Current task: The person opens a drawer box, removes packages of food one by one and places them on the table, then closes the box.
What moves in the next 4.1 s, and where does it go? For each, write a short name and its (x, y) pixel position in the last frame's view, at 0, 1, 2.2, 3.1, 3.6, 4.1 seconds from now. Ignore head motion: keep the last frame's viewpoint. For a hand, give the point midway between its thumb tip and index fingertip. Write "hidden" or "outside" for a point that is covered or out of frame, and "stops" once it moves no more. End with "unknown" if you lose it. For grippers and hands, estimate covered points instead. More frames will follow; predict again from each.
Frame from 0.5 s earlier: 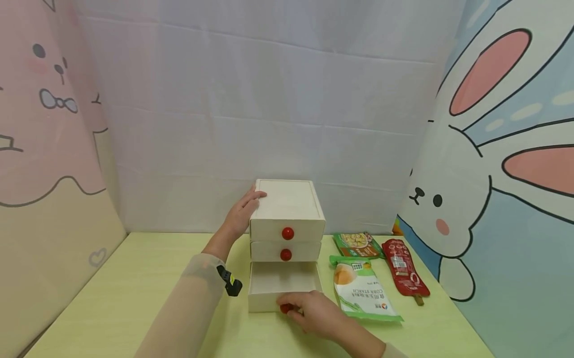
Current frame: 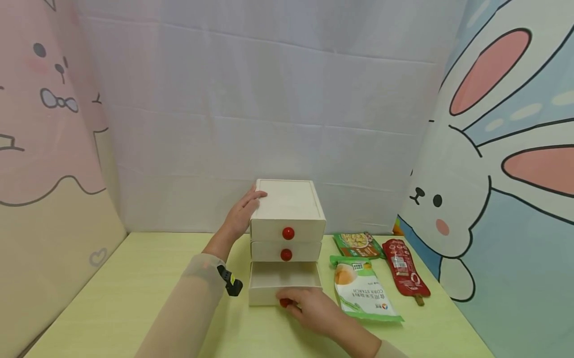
white drawer with red knob: (285, 286) (285, 283) (283, 275) (283, 270) stops
right hand: (279, 303) (278, 297) (278, 284) (280, 277) stops

